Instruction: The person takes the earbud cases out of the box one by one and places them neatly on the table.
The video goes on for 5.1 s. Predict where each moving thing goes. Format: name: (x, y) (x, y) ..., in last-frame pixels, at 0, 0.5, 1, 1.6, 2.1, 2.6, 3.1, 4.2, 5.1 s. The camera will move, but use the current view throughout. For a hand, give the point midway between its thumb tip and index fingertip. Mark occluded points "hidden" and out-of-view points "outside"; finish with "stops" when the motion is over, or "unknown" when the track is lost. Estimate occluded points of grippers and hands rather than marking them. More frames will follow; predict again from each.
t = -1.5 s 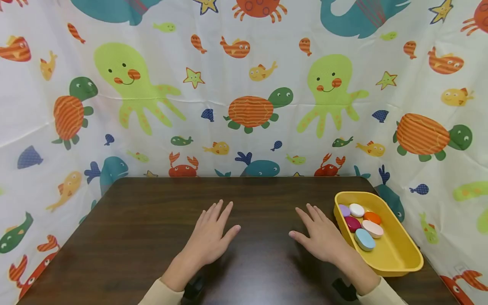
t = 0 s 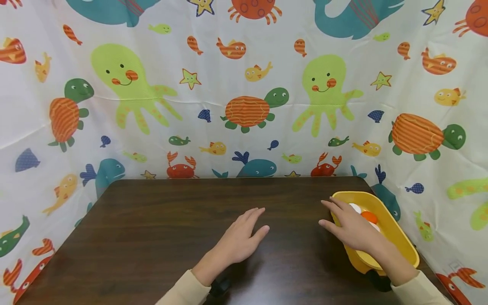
left hand: (251, 216) (258, 213) (262, 212) (267, 210) (271, 213) (276, 213) (279, 213) (287, 213) (298, 216)
right hand: (303, 210) (312, 207) (321, 201) (335, 199) (345, 198) (353, 201) (359, 205) (370, 217) (370, 217)

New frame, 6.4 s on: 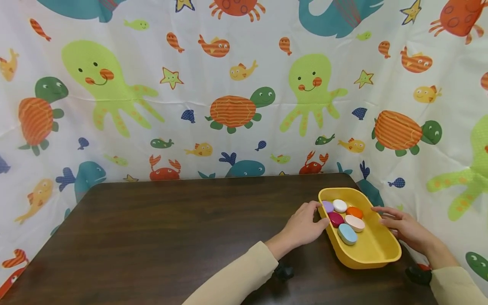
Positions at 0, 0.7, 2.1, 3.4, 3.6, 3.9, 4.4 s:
yellow plastic box: (358, 227) (359, 227) (359, 227) (356, 227) (356, 227) (352, 226) (345, 227)
pale pink oval earbud case: (355, 223) (355, 223) (355, 223) (352, 223) (352, 223) (349, 222) (342, 222)
left hand: (308, 211) (318, 215) (316, 217) (314, 217) (313, 216) (309, 216) (303, 217)
right hand: (356, 212) (356, 212) (356, 211) (353, 212) (353, 212) (349, 211) (342, 212)

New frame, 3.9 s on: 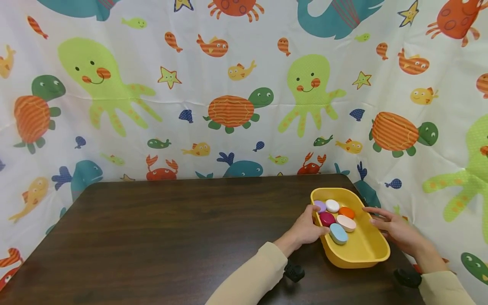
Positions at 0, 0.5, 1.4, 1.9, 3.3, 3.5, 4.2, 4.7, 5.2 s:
yellow plastic box: (349, 227) (342, 227) (333, 228) (326, 228) (311, 228) (307, 228) (297, 228) (290, 230) (283, 230)
pale pink oval earbud case: (346, 223) (339, 223) (331, 224) (325, 224) (310, 224) (307, 224) (297, 224) (290, 225) (285, 226)
left hand: (307, 217) (301, 217) (292, 218) (286, 218) (269, 218) (266, 218) (256, 217) (248, 217) (242, 219)
right hand: (347, 212) (340, 213) (332, 213) (326, 213) (312, 213) (309, 213) (299, 213) (293, 214) (287, 215)

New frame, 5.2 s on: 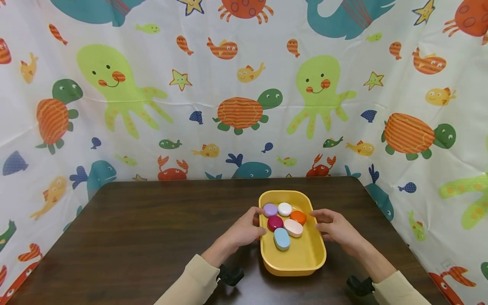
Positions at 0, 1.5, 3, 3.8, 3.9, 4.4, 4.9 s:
yellow plastic box: (291, 232) (269, 235) (243, 237) (227, 237) (226, 237) (220, 237) (213, 238)
pale pink oval earbud case: (294, 228) (274, 230) (251, 232) (238, 231) (236, 231) (231, 232) (225, 233)
left hand: (251, 220) (229, 223) (205, 223) (192, 222) (190, 223) (184, 222) (178, 224)
right hand: (295, 217) (276, 219) (252, 222) (239, 222) (237, 222) (232, 222) (226, 223)

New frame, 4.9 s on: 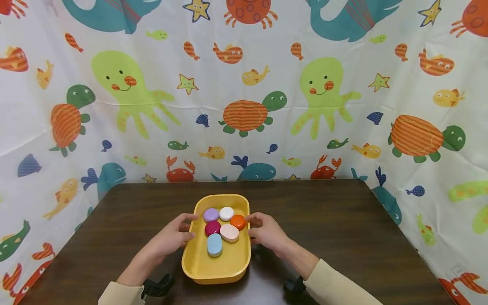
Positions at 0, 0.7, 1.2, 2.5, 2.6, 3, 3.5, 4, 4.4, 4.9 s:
yellow plastic box: (217, 238) (209, 239) (203, 239) stops
pale pink oval earbud case: (230, 233) (222, 233) (216, 234) (212, 234) (212, 234) (212, 234) hidden hidden hidden hidden
left hand: (183, 224) (175, 225) (169, 224) stops
right hand: (231, 223) (223, 225) (218, 225) (208, 220) (205, 220) (197, 220) (194, 227) (195, 234) (195, 236) (192, 237)

